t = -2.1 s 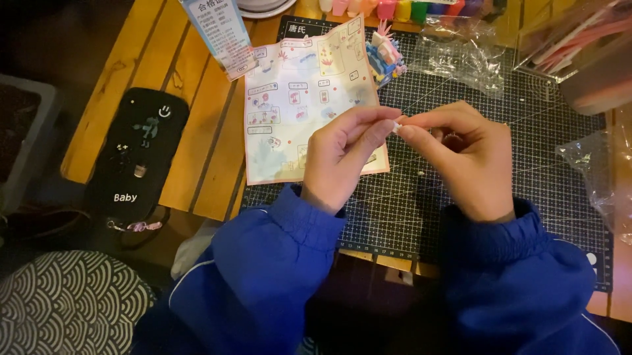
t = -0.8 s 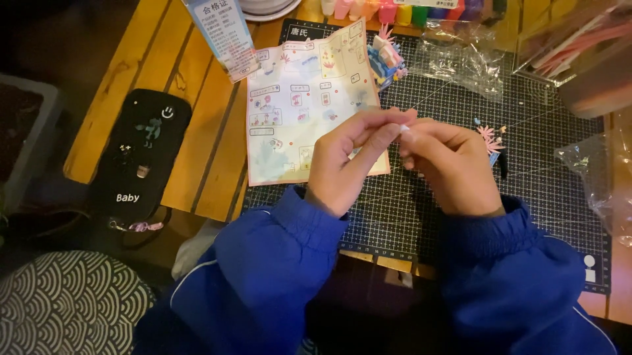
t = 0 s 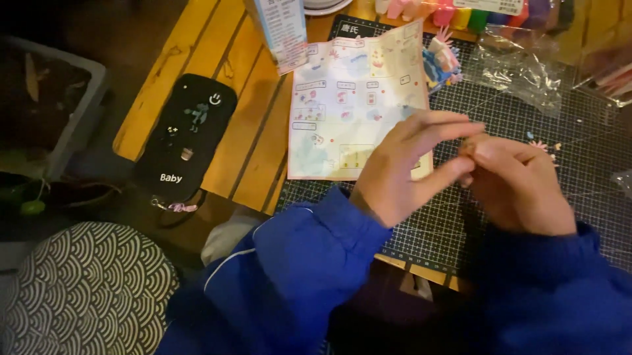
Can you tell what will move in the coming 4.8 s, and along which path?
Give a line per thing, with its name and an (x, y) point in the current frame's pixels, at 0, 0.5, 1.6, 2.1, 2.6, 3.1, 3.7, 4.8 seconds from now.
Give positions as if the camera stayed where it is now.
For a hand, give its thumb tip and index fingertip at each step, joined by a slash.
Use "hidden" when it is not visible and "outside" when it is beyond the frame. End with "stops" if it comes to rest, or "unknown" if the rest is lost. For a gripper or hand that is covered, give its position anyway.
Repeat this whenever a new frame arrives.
left hand: (467, 163)/(477, 125) (469, 170)/(479, 143) (457, 158)/(465, 146) (455, 158)/(461, 145) (459, 151)/(474, 139) (457, 152)/(466, 137) (457, 150)/(466, 133) (450, 188)/(435, 149)
right hand: (476, 151)/(469, 172) (484, 157)/(472, 161) (471, 156)/(482, 153) (470, 154)/(477, 151) (478, 150)/(490, 147) (476, 144)/(477, 143) (468, 154)/(473, 136) (461, 151)/(471, 153)

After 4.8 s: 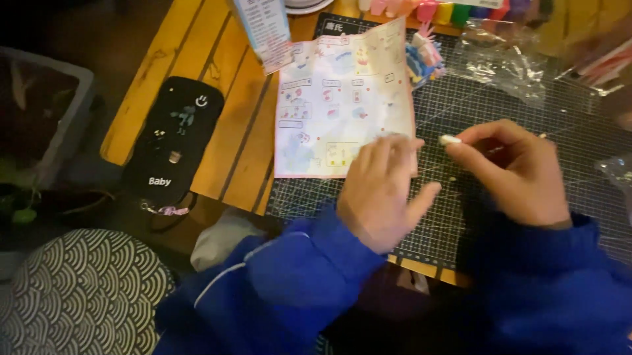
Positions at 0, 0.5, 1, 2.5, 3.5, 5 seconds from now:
small white building-block piece: (450, 140) (438, 142) (435, 143) (437, 174) (286, 156) (429, 235)
pink-bordered instruction sheet: (345, 106) (345, 106) (345, 106) (345, 106) (345, 107) (540, 114)
tiny cream building-block stud: (452, 178) (452, 178) (452, 178) hidden hidden outside
left hand: (437, 183)/(421, 144) (445, 223)/(412, 164) (454, 229)/(409, 164) (438, 181)/(442, 160) (288, 163)/(283, 155) (435, 243)/(437, 227)
right hand: (447, 146)/(457, 147) (443, 144)/(450, 141) (444, 143)/(448, 138) (449, 172)/(435, 176) (453, 183)/(458, 175) outside

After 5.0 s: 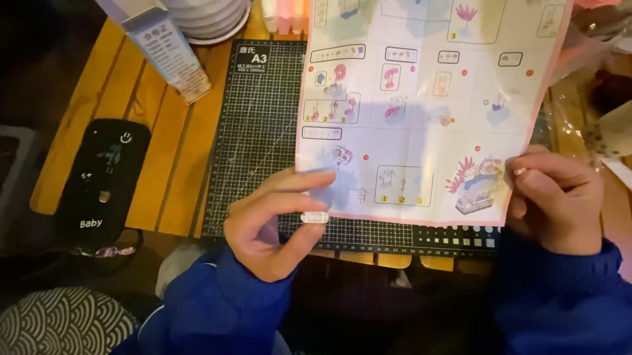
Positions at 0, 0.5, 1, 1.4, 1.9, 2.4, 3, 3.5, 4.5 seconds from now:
small white building-block piece: (315, 217) (308, 220) (303, 219) (299, 216) (298, 217) (300, 222) (300, 225) (299, 226) (298, 209)
pink-bordered instruction sheet: (423, 94) (415, 94) (412, 91) (409, 89) (411, 89) (412, 93) (419, 93) (417, 92) (409, 95)
tiny cream building-block stud: (519, 172) (512, 171) (507, 169) (512, 172) (509, 172) (504, 163) (507, 159) (511, 163) (519, 173)
left hand: (321, 223)/(321, 208) (314, 224)/(314, 209) (310, 223)/(310, 210) (305, 222)/(306, 207) (304, 223)/(304, 208) (304, 226)/(305, 211) (304, 228)/(304, 212) (304, 228)/(304, 215) (306, 212)/(306, 200)
right hand: (523, 176)/(514, 165) (515, 175)/(507, 166) (508, 173)/(504, 164) (510, 173)/(505, 165) (507, 174)/(503, 163) (503, 165)/(497, 161) (498, 166)/(508, 180) (501, 168)/(511, 183) (519, 177)/(514, 169)

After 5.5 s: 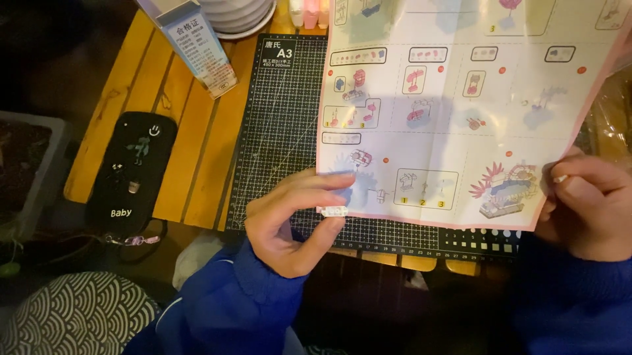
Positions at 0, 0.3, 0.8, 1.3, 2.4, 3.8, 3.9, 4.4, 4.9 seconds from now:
small white building-block piece: (333, 211) (332, 211) (333, 211) (333, 212) (243, 180) (151, 179) (149, 178) (147, 185) (150, 185)
pink-bordered instruction sheet: (448, 95) (449, 94) (448, 94) (448, 94) (345, 62) (208, 82) (207, 80) (198, 89) (198, 94)
pink and blue building-block model: (323, 59) (323, 59) (323, 59) (323, 59) (323, 59) (323, 59) (323, 59) (326, 67) (364, 93)
left hand: (338, 212)/(342, 202) (340, 213)/(343, 201) (338, 213)/(342, 202) (340, 213)/(340, 202) (253, 177)/(251, 171) (159, 179)/(158, 167) (157, 179)/(157, 168) (155, 187)/(154, 175) (158, 185)/(159, 176)
right hand: (557, 181)/(556, 172) (560, 183)/(556, 175) (558, 182)/(554, 172) (558, 181)/(555, 172) (586, 133)/(571, 121) (422, 97)/(424, 82) (414, 99)/(410, 78) (321, 58)/(359, 48) (372, 97)/(385, 82)

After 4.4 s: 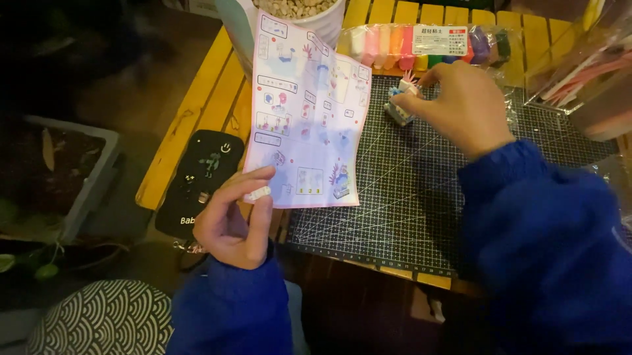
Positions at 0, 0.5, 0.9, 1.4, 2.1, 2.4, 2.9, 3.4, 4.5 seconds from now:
small white building-block piece: (259, 193) (263, 193) (268, 197) (414, 153) (471, 206) (477, 219) (520, 237) (545, 247) (537, 249)
pink-bordered instruction sheet: (313, 115) (315, 120) (327, 114) (539, 113) (574, 152) (584, 159) (631, 176) outside outside
pink and blue building-block model: (403, 103) (433, 126) (444, 132) stops
left hand: (265, 195)/(265, 185) (270, 194)/(271, 186) (276, 201)/(271, 186) (418, 174)/(428, 143) (473, 211)/(476, 203) (477, 222)/(482, 215) (522, 242)/(524, 230) (550, 253)/(551, 240) (539, 255)/(546, 244)
right hand: (393, 94)/(424, 88) (438, 130)/(448, 118) (420, 187)/(408, 178) (529, 158)/(501, 130) (629, 167)/(600, 167) outside/(620, 169) outside outside outside

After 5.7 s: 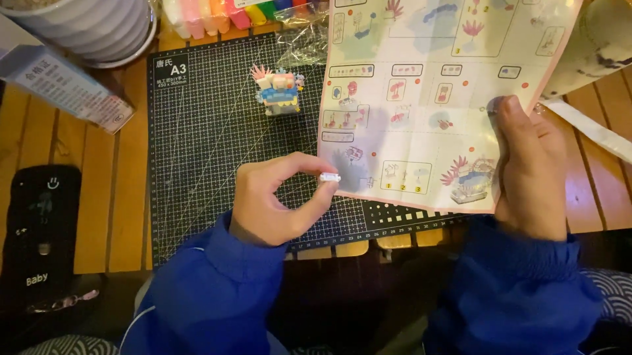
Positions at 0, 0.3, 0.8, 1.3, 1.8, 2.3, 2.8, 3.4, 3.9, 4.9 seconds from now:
small white building-block piece: (330, 177) (326, 175) (323, 173) (323, 174) (321, 174) (305, 175) (251, 173) stops
pink-bordered instruction sheet: (423, 99) (418, 98) (418, 97) (417, 97) (416, 97) (395, 94) (291, 74) (280, 73) (281, 72) (292, 80)
left hand: (331, 180)/(331, 172) (327, 177)/(327, 170) (326, 176)/(324, 170) (323, 175)/(324, 170) (324, 176)/(322, 169) (308, 178)/(306, 168) (254, 176)/(253, 165) (252, 180)/(250, 166) (250, 179)/(249, 169) (250, 175)/(247, 166)
right hand: (505, 101)/(483, 95) (502, 100)/(477, 100) (501, 101)/(476, 100) (499, 101)/(479, 105) (497, 101)/(477, 103) (474, 97)/(459, 79) (424, 87)/(419, 70) (408, 122)/(404, 87) (402, 117)/(409, 87) (374, 133)/(373, 118)

